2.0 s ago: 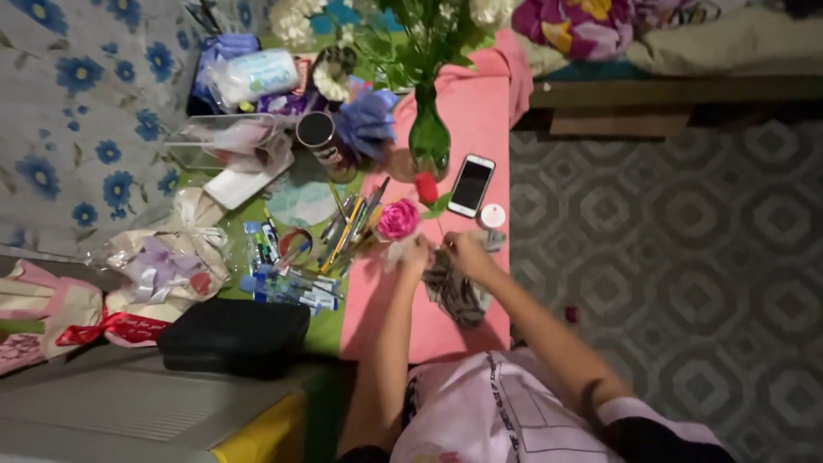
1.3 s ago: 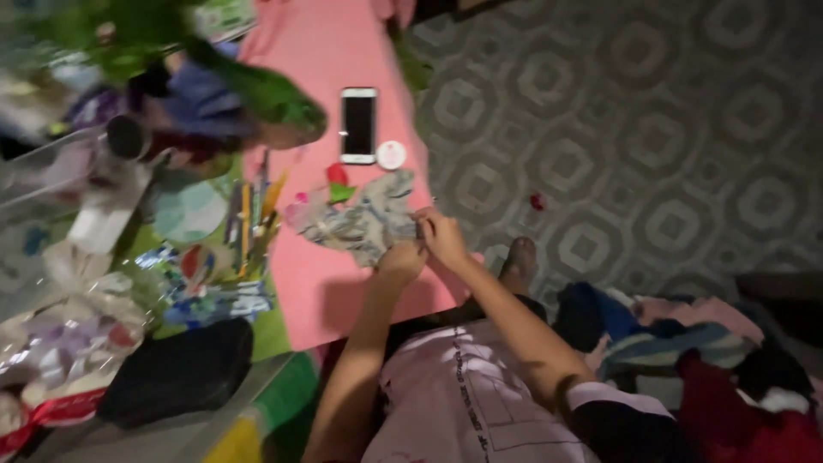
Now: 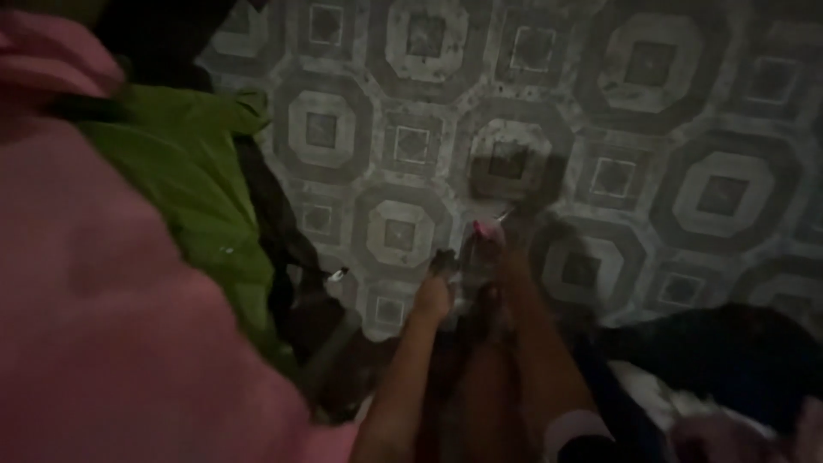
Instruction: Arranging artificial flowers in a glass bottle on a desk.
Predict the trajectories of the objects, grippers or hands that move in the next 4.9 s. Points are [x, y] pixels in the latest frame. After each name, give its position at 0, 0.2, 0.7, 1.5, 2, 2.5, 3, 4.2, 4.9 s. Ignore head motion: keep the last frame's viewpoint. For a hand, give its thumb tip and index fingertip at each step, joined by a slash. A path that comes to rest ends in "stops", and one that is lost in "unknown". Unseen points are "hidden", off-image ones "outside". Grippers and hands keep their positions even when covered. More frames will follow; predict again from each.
pink satin rose with sheer wrap: [485, 231] [496, 254] [480, 228] [454, 198] [465, 195] [482, 182] [469, 130] [374, 121] [374, 121]
bunch of white artificial flowers: [312, 123] [312, 123] [312, 123] [312, 123] [312, 123] [373, 103] [364, 40] [349, 36] [349, 36]
left hand: [451, 284]/[451, 265] [459, 277]/[463, 270] [457, 289]/[463, 277] [443, 232]/[445, 223] [443, 230]/[446, 205] [415, 181]/[408, 170] [423, 130]/[419, 118] [386, 238]/[381, 231] [419, 210]/[410, 194]
right hand: [485, 251]/[479, 246] [477, 246]/[471, 241] [483, 237]/[478, 232] [496, 210]/[483, 208] [446, 219]/[442, 220] [462, 203]/[459, 192] [453, 150]/[454, 133] [397, 201]/[399, 169] [418, 250]/[410, 246]

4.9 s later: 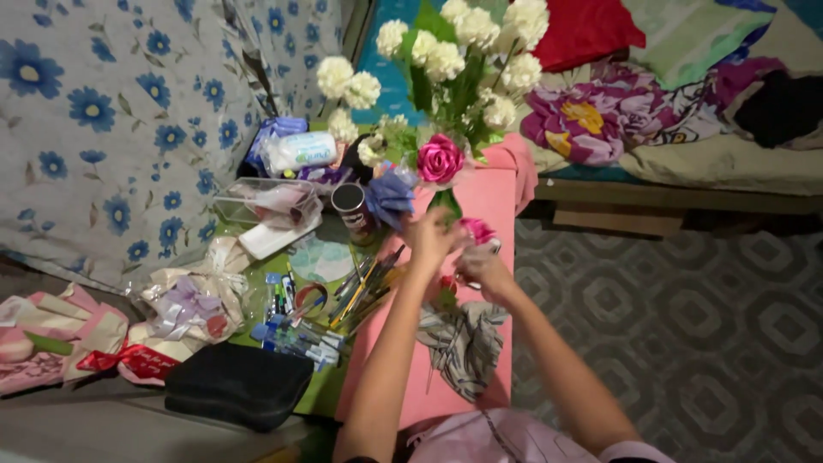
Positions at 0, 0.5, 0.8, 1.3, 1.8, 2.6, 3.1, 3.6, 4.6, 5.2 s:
pink satin rose with sheer wrap: [438, 159] [438, 159] [438, 159] [450, 139] [455, 142] [453, 142] [456, 143] [450, 145] [453, 155] [459, 134]
pink satin rose with sheer wrap: [476, 233] [537, 144] [529, 129] [510, 120] [511, 122] [523, 111] [520, 111] [509, 113] [524, 114] [524, 114]
red artificial rose with green leaves: [446, 287] [446, 287] [446, 287] [446, 287] [446, 287] [446, 287] [446, 287] [446, 287] [536, 213] [575, 142]
bunch of white artificial flowers: [453, 75] [469, 60] [475, 52] [474, 44] [472, 49] [478, 44] [478, 41] [454, 60] [472, 61] [485, 43]
left hand: [467, 237]/[459, 223] [451, 159]/[444, 147] [470, 173]/[450, 143] [471, 168]/[459, 142] [471, 166]/[458, 149] [459, 163]/[453, 154] [463, 163]/[455, 153] [455, 167]/[449, 156] [460, 171]/[456, 161] [470, 154]/[466, 144]
right hand: [462, 271]/[455, 268] [504, 165]/[509, 158] [493, 159]/[502, 144] [484, 154]/[481, 139] [485, 148]/[485, 138] [491, 149]/[501, 133] [492, 145]/[499, 130] [484, 177]/[485, 180] [508, 235]/[500, 221] [538, 146]/[529, 146]

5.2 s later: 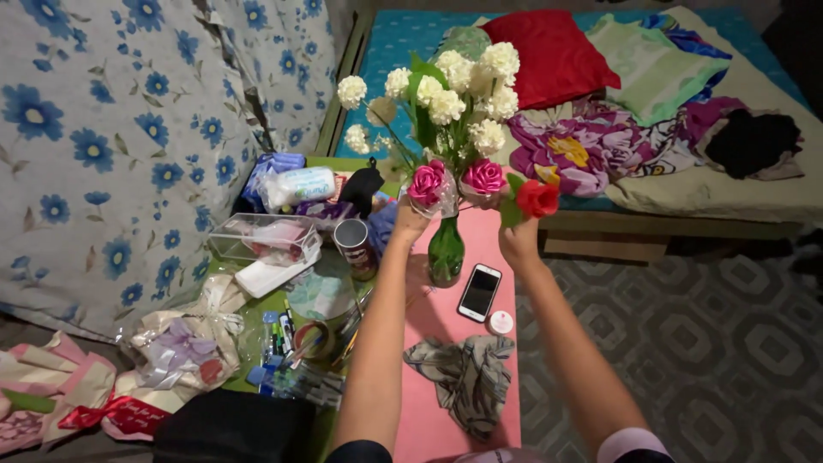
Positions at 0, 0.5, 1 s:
red artificial rose with green leaves: [535, 199] [519, 202] [475, 176]
right hand: [502, 200]/[493, 200] [494, 202]/[489, 200] [468, 206]/[469, 191]

